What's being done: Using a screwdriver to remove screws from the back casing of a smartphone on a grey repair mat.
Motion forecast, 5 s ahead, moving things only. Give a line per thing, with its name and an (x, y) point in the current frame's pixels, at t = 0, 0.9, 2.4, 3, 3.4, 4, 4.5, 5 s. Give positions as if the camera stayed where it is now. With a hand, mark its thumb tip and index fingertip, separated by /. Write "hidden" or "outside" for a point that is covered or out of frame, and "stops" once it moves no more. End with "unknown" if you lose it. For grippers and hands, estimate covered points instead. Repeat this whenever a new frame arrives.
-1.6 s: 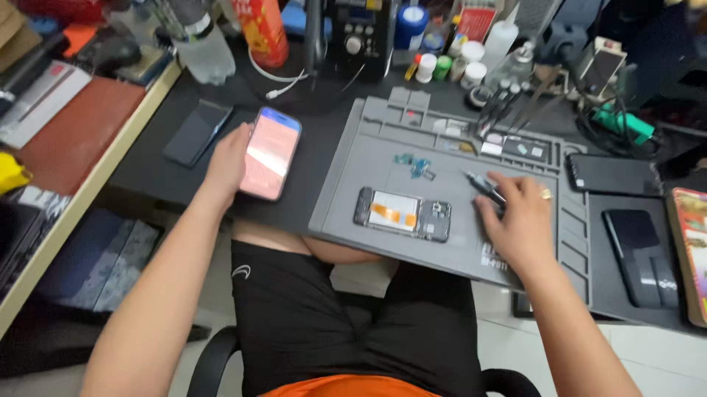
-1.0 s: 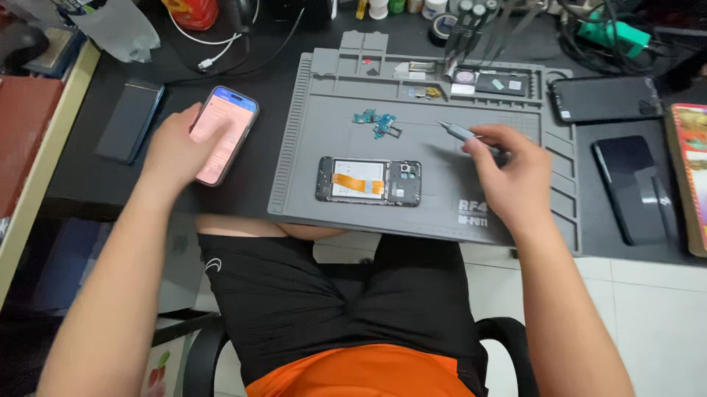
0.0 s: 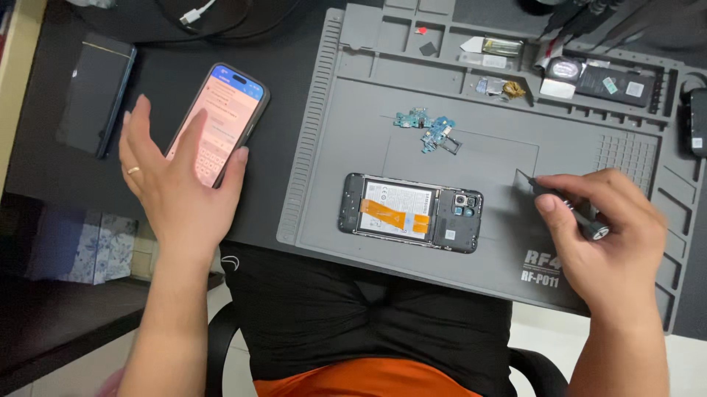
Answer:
grey precision screwdriver: (566, 206) (606, 190) (496, 213) (479, 175) (483, 177) (490, 180) (490, 188) (485, 190)
left hand: (239, 158)/(207, 121) (414, 245)/(409, 219) (410, 233)/(408, 204) (407, 237)/(405, 206) (407, 236)/(405, 207) (401, 228)/(403, 206) (400, 228)/(400, 208) (395, 228)/(397, 215)
right hand: (544, 195)/(543, 190) (605, 192)/(599, 175) (483, 213)/(478, 205) (466, 179)/(467, 156) (459, 191)/(463, 186) (481, 193)/(479, 189) (470, 191)/(497, 191) (473, 199)/(505, 206)

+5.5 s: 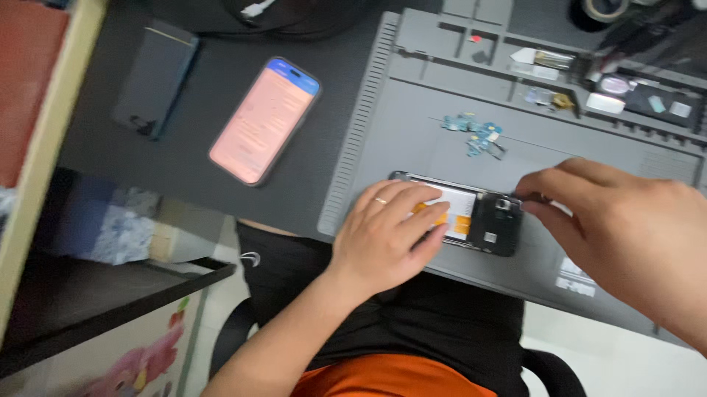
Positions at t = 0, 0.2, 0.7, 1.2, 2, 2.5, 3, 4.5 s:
smartphone with lit pink screen: (265, 121) (265, 121) (265, 121) (265, 121) (265, 121) (265, 121) (276, 122) (241, 100)
grey precision screwdriver: (532, 196) (570, 192) (551, 199) (544, 196) (532, 190) (551, 189) (621, 137) (628, 145)
left hand: (444, 225)/(445, 214) (441, 224)/(445, 217) (445, 222)/(448, 217) (444, 225)/(447, 218) (441, 227)/(444, 220) (437, 225)/(442, 208) (288, 172)/(210, 99) (461, 225)/(454, 192)
right hand: (530, 203)/(525, 197) (561, 208)/(563, 198) (542, 209)/(551, 203) (565, 220)/(519, 198) (522, 202)/(545, 193) (549, 198)/(543, 194) (594, 140)/(610, 130) (590, 144)/(644, 117)

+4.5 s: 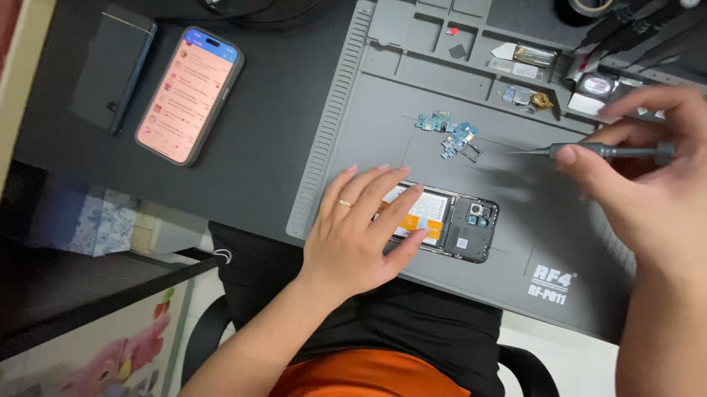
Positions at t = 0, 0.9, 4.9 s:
grey precision screwdriver: (597, 151) (573, 191) (605, 197)
left hand: (425, 230)/(419, 196) (428, 237)/(435, 201) unknown
right hand: (559, 149)/(615, 122) (550, 191)/(550, 190) (573, 213)/(585, 202)

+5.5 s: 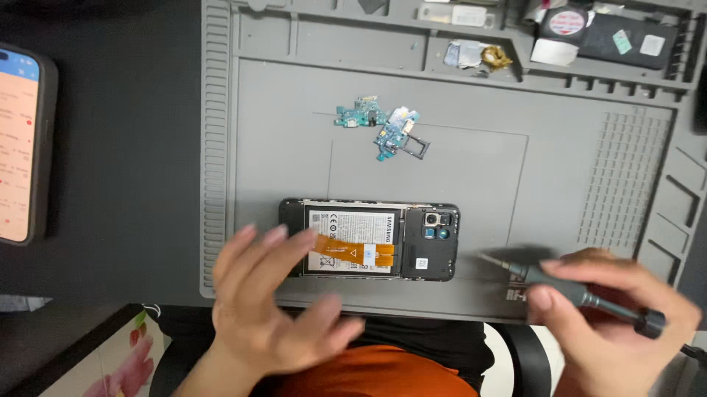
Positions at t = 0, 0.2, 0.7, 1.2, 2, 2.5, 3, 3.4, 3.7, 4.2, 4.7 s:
grey precision screwdriver: (577, 292) (560, 300) (535, 294) (508, 298) (464, 265) (463, 270) (489, 310) (461, 297) (458, 300) (454, 305) (435, 279)
left hand: (363, 332)/(343, 316) (360, 282)/(351, 254) (357, 278)/(352, 238) (362, 274)/(358, 232) (388, 296)/(396, 262) (391, 294)/(404, 251) (394, 288)/(405, 253) (396, 289)/(407, 252) (398, 287)/(403, 253) (397, 294)/(396, 257) (397, 294)/(393, 256)
right hand: (524, 285)/(549, 270) (525, 296)/(533, 286) (496, 286)/(514, 277) (472, 286)/(482, 279) (475, 289)/(451, 252) (459, 301)/(468, 254) (469, 318)/(477, 303) (452, 308)/(460, 296) (468, 311)/(445, 300) (442, 311)/(446, 305) (426, 290)/(468, 298)

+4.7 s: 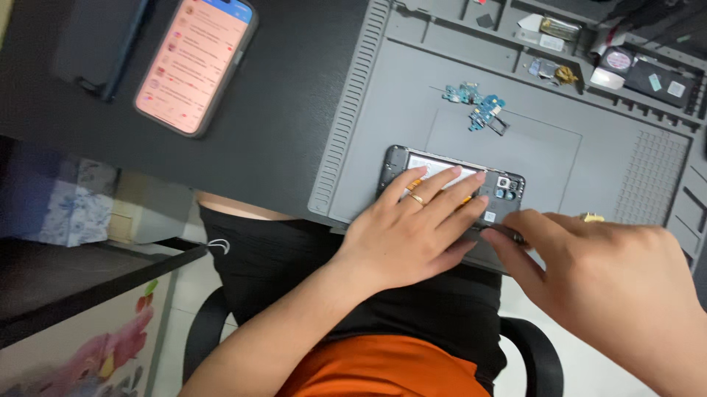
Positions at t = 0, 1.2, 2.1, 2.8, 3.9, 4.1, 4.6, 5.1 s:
opened black smartphone with orange ribbon cable: (452, 187) (452, 187) (459, 193) (551, 111) (549, 99) (551, 97) (454, 192) (459, 199)
grey precision screwdriver: (509, 233) (527, 229) hidden hidden hidden (668, 78) (607, 135) (625, 124)
left hand: (477, 239)/(482, 205) (474, 245)/(490, 196) (455, 214)/(436, 195) (541, 106)/(529, 108) (528, 83)/(517, 105) (529, 88)/(521, 100) (446, 199)/(441, 182) (452, 221)/(446, 164)
right hand: (500, 240)/(535, 250) (524, 248)/(513, 225) (651, 74)/(666, 118) (696, 86)/(698, 132) (691, 60)/(701, 89) (677, 70)/outside (562, 186)/(621, 173) (561, 139)/(617, 149)

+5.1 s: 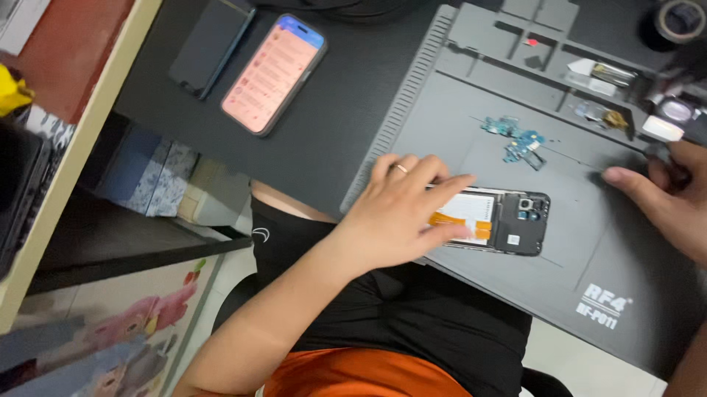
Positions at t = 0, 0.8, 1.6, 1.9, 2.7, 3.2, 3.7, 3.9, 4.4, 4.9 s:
grey precision screwdriver: (676, 171) (644, 172) (673, 167) (663, 172) (681, 286) (693, 354) (555, 277) (532, 271) (511, 284) (484, 286)
left hand: (467, 237)/(470, 183) (469, 257)/(467, 167) (472, 247)/(467, 185) (469, 250)/(467, 186) (469, 253)/(466, 190) (468, 258)/(471, 198) (462, 253)/(469, 198) (464, 254)/(468, 200) (462, 252)/(466, 204) (460, 249)/(469, 194)
right hand: (602, 178)/(666, 196) (582, 198)/(658, 208) (624, 173)/(698, 207) (621, 175)/(677, 206) unknown

